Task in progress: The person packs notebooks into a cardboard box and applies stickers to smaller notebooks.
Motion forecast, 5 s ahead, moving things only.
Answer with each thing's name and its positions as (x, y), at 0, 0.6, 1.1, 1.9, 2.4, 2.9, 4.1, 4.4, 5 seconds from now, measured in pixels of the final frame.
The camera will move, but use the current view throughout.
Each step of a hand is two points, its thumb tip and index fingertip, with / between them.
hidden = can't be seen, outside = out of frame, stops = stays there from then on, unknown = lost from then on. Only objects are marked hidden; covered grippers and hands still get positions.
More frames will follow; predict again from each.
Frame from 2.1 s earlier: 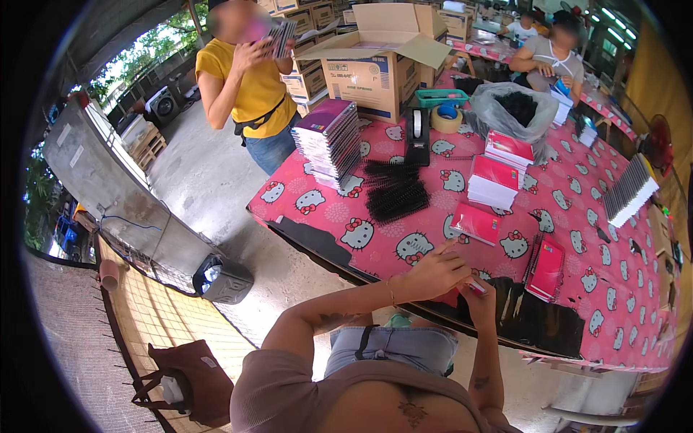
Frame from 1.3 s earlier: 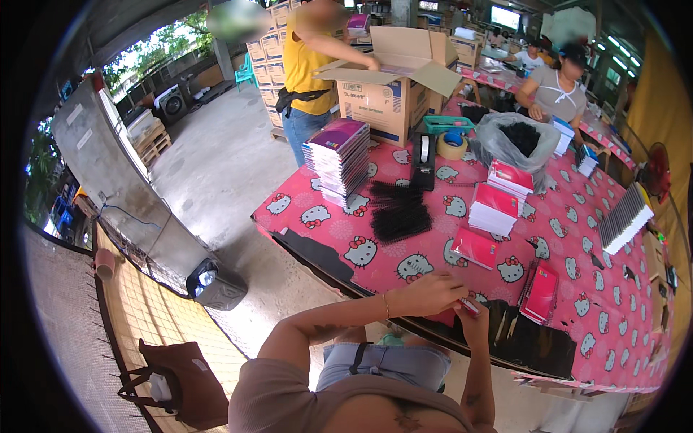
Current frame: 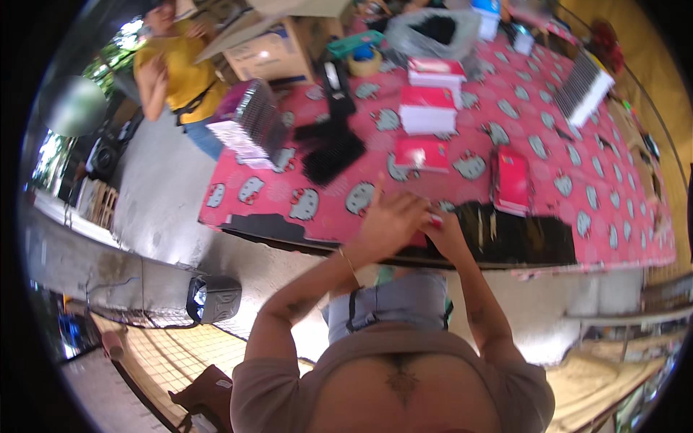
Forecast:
small pink notebook: (418, 225) (414, 227) (414, 223) (455, 225) (519, 176) stops
small pink notebook: (421, 154) (421, 154) (421, 154) (421, 154) (436, 160) (428, 211) stops
black spiral coil: (415, 206) (425, 218) (429, 215) (460, 214) (505, 174) stops
left hand: (426, 225)/(427, 201) (429, 221)/(431, 204) (432, 220)/(433, 210) (451, 211)/(462, 196) (428, 174)/(436, 162) (359, 151)/(351, 136) (381, 204)/(382, 195) (383, 199)/(383, 192) (390, 205)/(389, 192)
right hand: (420, 222)/(421, 207) (437, 227)/(437, 217) (436, 225)/(436, 214) (456, 223)/(457, 202) (487, 198)/(511, 163) (439, 216)/(442, 206) (435, 218)/(431, 205) stops

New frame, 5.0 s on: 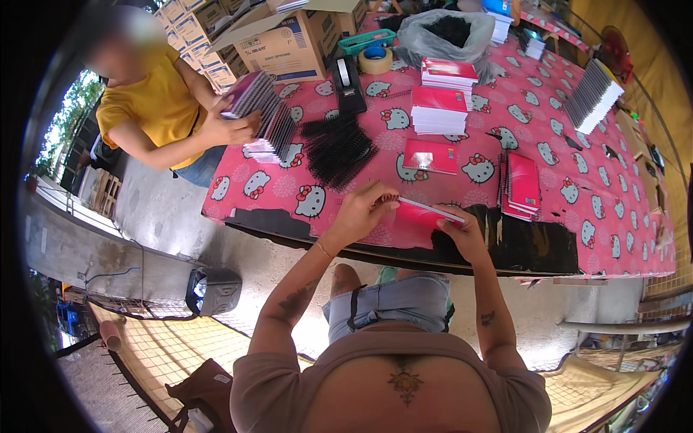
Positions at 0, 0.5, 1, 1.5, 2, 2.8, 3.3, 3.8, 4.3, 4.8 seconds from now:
small pink notebook: (428, 214) (430, 215) (427, 211) (419, 220) (418, 223) (407, 219) (415, 229) (422, 229) (520, 182) (525, 184)
small pink notebook: (431, 157) (431, 157) (431, 157) (431, 157) (431, 157) (431, 157) (431, 157) (431, 157) (435, 155) (417, 253)
black spiral coil: (377, 200) (386, 188) (398, 189) (401, 203) (403, 205) (408, 206) (414, 214) (426, 215) (503, 172) (509, 182)
left hand: (395, 207)/(394, 194) (416, 237)/(403, 196) (415, 249)/(409, 211) (409, 215)/(411, 204) (419, 243)/(413, 201) (431, 259)/(433, 220) (433, 223)/(433, 211) (427, 233)/(428, 221) (453, 147)/(450, 138) (401, 269)/(414, 240)
right hand: (438, 222)/(434, 209) (439, 220)/(437, 205) (436, 217)/(432, 201) (427, 224)/(421, 209) (428, 222)/(423, 207) (422, 226)/(418, 213) (431, 227)/(429, 211) (436, 228)/(444, 218) (528, 185)/(535, 171) (427, 281)/(419, 247)

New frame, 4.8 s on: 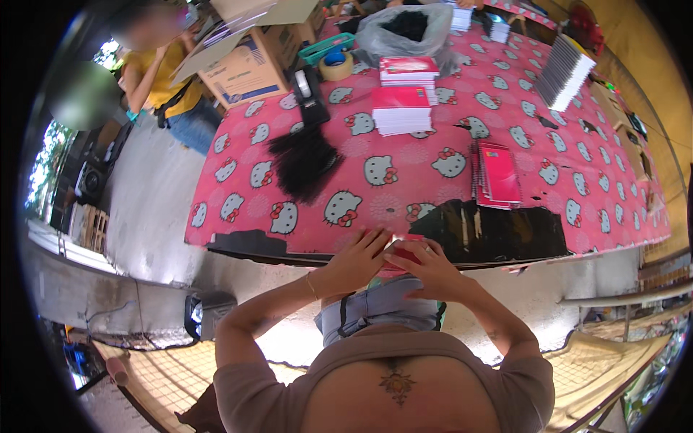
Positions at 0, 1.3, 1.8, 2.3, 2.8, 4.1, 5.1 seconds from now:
small pink notebook: (398, 254) (401, 213) (400, 217) (398, 224) (399, 214) (392, 221) (381, 226)
black spiral coil: hidden (345, 212) (349, 208) (350, 202) (356, 186) (368, 205) (370, 212)
left hand: (383, 274)/(392, 243) (359, 207)/(358, 198) (369, 210)/(368, 197) (380, 233)/(374, 209) (392, 252)/(373, 209) (399, 245)/(383, 201) (411, 257)/(404, 220)
right hand: (410, 283)/(397, 250) (412, 216)/(409, 204) (411, 220)/(408, 208) (409, 221)/(407, 208) (408, 216)/(410, 199) (401, 225)/(399, 203) (394, 229)/(392, 214)

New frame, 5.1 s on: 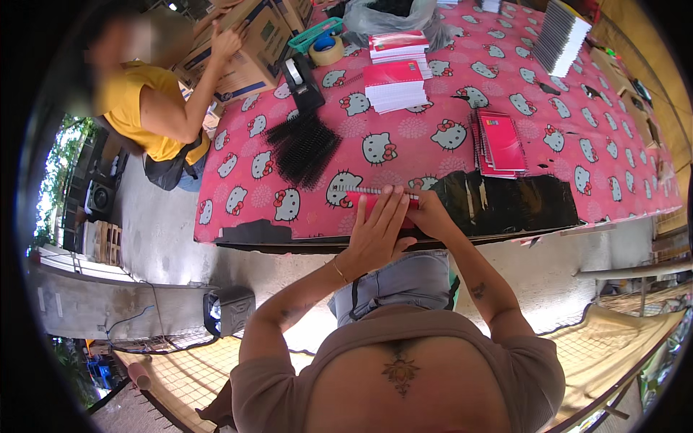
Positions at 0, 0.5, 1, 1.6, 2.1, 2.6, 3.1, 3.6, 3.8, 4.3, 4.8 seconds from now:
small pink notebook: (383, 205) (395, 210) (402, 207) (501, 137) (507, 137) stops
small pink notebook: (392, 73) (392, 73) (392, 73) (391, 74) (416, 193) (407, 195) stops
black spiral coil: (370, 191) (391, 194) (403, 194) (485, 135) stops
black spiral coil: hidden hidden hidden hidden hidden hidden hidden (329, 153) (326, 156) (325, 178) (325, 177)
left hand: (416, 234)/(406, 196) (406, 204)/(404, 189) (401, 203)/(404, 188) (383, 91)/(388, 83) (335, 142)/(325, 130) (334, 157)/(333, 144) (339, 161)/(336, 150) (339, 163)/(332, 156) (335, 167)/(332, 157) (352, 184)/(350, 171) (349, 188)/(344, 171)
right hand: (397, 207)/(395, 192) (425, 197)/(420, 190) (418, 197)/(422, 184) (482, 162)/(502, 123) (427, 194)/(434, 179) (416, 199)/(415, 186) stops

